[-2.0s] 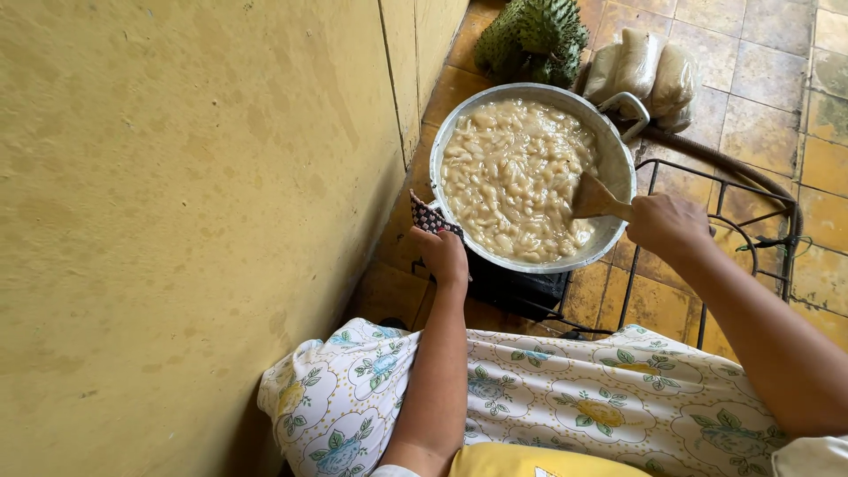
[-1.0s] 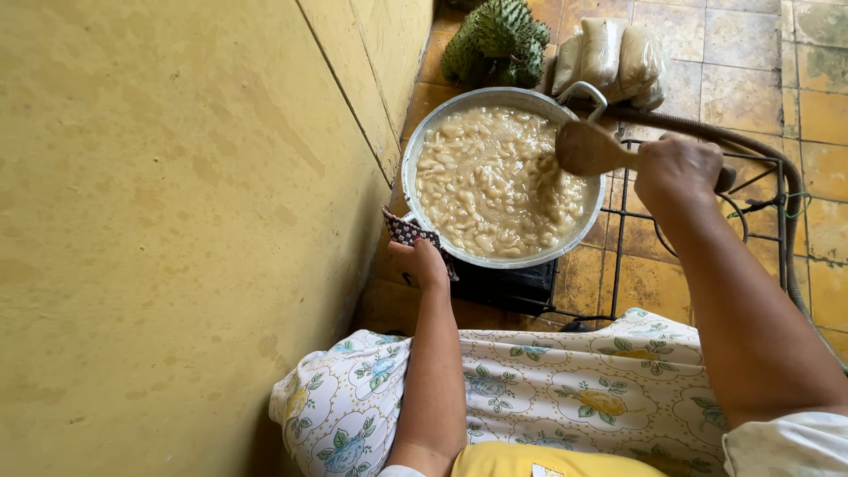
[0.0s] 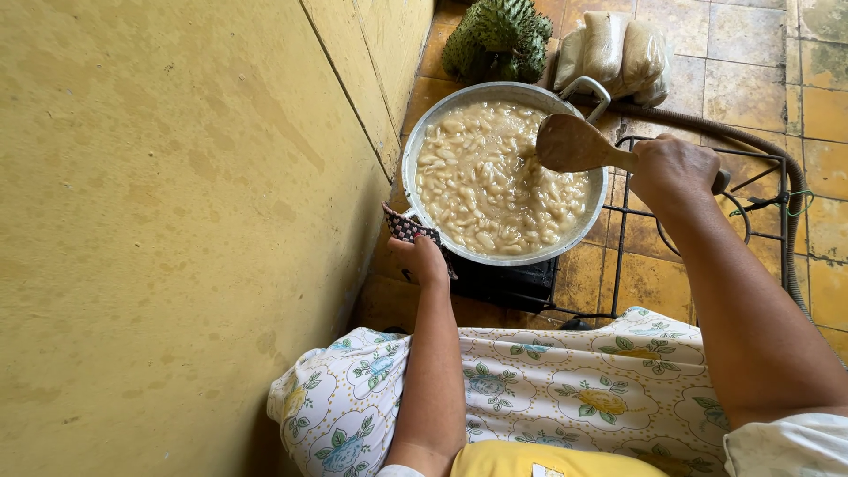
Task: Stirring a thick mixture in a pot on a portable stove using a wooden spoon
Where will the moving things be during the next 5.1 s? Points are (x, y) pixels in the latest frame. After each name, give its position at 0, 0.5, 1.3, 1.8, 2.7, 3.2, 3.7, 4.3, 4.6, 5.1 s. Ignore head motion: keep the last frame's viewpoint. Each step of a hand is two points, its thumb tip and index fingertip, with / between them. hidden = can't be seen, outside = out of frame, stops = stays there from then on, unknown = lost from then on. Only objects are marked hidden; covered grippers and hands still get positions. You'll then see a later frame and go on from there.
wooden spoon: (608, 154) (603, 158) (546, 145) (489, 157) (506, 137) (634, 145) (550, 174) (595, 144) (612, 180) (536, 182)
right hand: (635, 166)/(642, 173) (626, 186)/(636, 173) (579, 176)/(581, 150) (524, 182)/(520, 156) (541, 160)/(537, 137) (668, 155)/(671, 167) (571, 184)/(570, 180) (632, 166)/(628, 152) (635, 182)/(646, 196) (564, 197)/(561, 190)

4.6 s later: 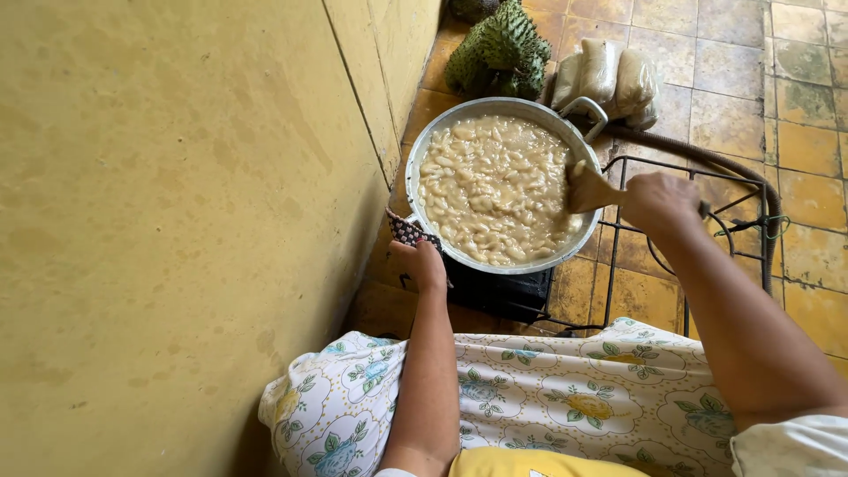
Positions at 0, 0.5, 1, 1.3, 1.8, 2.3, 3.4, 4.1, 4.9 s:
wooden spoon: (612, 196) (539, 194) (602, 171) (617, 210) (531, 227) (544, 185) (592, 162) (592, 156) (570, 185)
left hand: (417, 246)/(410, 241) (420, 248)/(397, 241) (421, 249)/(392, 239) (418, 245)/(410, 240) (421, 246)/(398, 240) (422, 248)/(402, 240) (419, 246)/(411, 244) stops
right hand: (635, 198)/(644, 212) (566, 209)/(564, 203) (647, 190)/(643, 180) (658, 216)/(661, 228) (535, 243)/(552, 252) (564, 196)/(563, 215) (622, 161)/(626, 169) (644, 156)/(631, 151) (592, 196)/(587, 192)

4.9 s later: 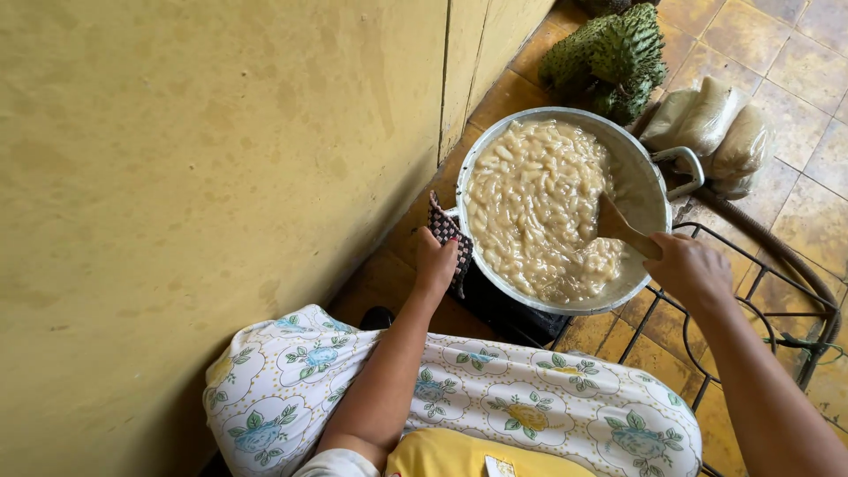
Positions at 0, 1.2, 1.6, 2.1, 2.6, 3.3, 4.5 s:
wooden spoon: (631, 236) (624, 233) (604, 200) (690, 255) (600, 265) (589, 219) (670, 176)
right hand: (652, 255)/(647, 249) (642, 259)/(652, 252) (646, 215)/(643, 197) (735, 282)/(730, 274) (609, 288)/(616, 278) (610, 241)/(592, 250) (701, 195)/(706, 189)

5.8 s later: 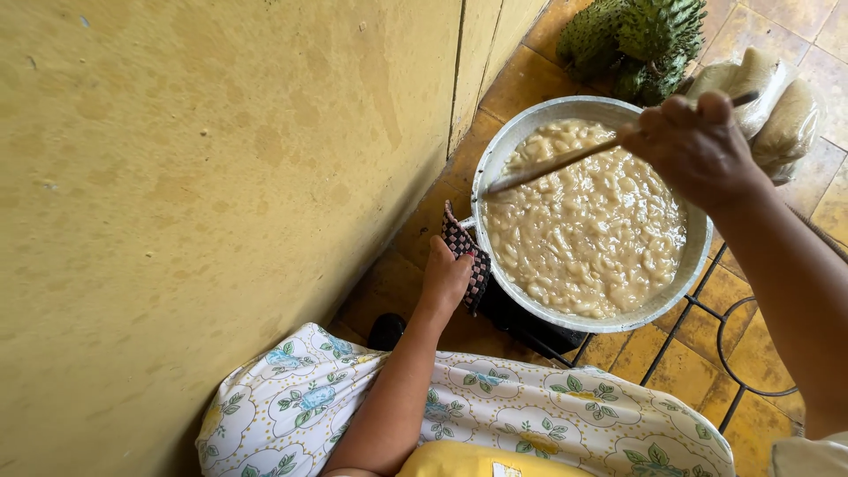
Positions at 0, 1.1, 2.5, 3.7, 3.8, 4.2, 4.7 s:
wooden spoon: (596, 148) (684, 264) (708, 295) (618, 321) (637, 299) (570, 320) (578, 325)
right hand: (624, 103)/(617, 120) (723, 295)/(726, 280) (758, 332)/(759, 332) (661, 359)/(652, 369) (692, 352)/(677, 364) (612, 360)/(609, 364) (607, 370)/(599, 377)

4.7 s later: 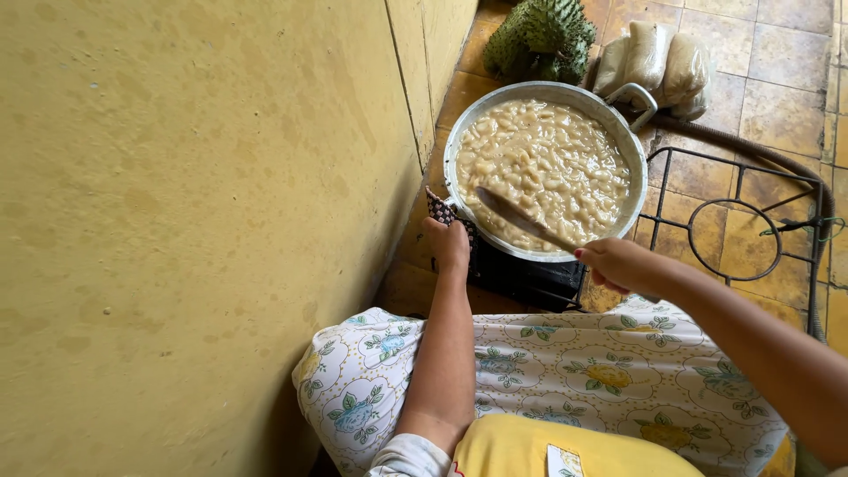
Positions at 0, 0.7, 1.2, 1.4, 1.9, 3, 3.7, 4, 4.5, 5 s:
wooden spoon: (550, 236) (579, 188) (681, 204) (653, 214) (651, 205) (700, 195) (663, 177) (669, 192) (696, 194) (673, 213)
left hand: (456, 228)/(443, 223) (450, 232)/(440, 228) (452, 233)/(418, 223) (453, 234)/(421, 221) (452, 233)/(420, 224) (450, 231)/(425, 217) (454, 230)/(418, 224) (458, 227)/(422, 220) (457, 227)/(421, 219) (464, 222)/(422, 211)
right hand: (582, 259)/(582, 272) (592, 211)/(600, 235) (713, 220)/(721, 236) (668, 221)/(678, 233) (651, 207)/(688, 234) (727, 206)/(750, 224) (695, 193)/(699, 205) (695, 200)/(707, 218) (707, 204)/(735, 223) (693, 245)/(701, 232)

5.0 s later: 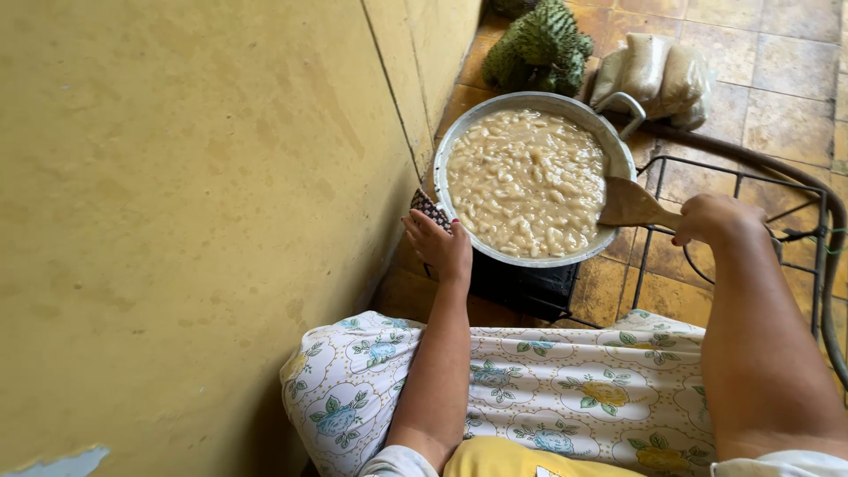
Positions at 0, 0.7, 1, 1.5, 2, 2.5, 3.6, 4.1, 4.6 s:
wooden spoon: (659, 215) (657, 214) (661, 183) (640, 153) (614, 156) (604, 156) (612, 162) (625, 158) (637, 154)
left hand: (453, 223)/(413, 212) (406, 225)/(389, 201) (435, 264)/(416, 240) (444, 258)/(417, 245) (443, 268)/(430, 271) (436, 273)/(421, 254) (424, 266)/(409, 237) (432, 265)/(414, 235) (434, 264)/(412, 236)
right hand: (677, 246)/(686, 234) (675, 249)/(696, 245) (692, 207)/(705, 215) (679, 165)/(678, 170) (648, 167)/(647, 167) (643, 165)/(631, 153) (648, 174)/(638, 168) (654, 167)/(652, 171) (661, 175)/(663, 166)

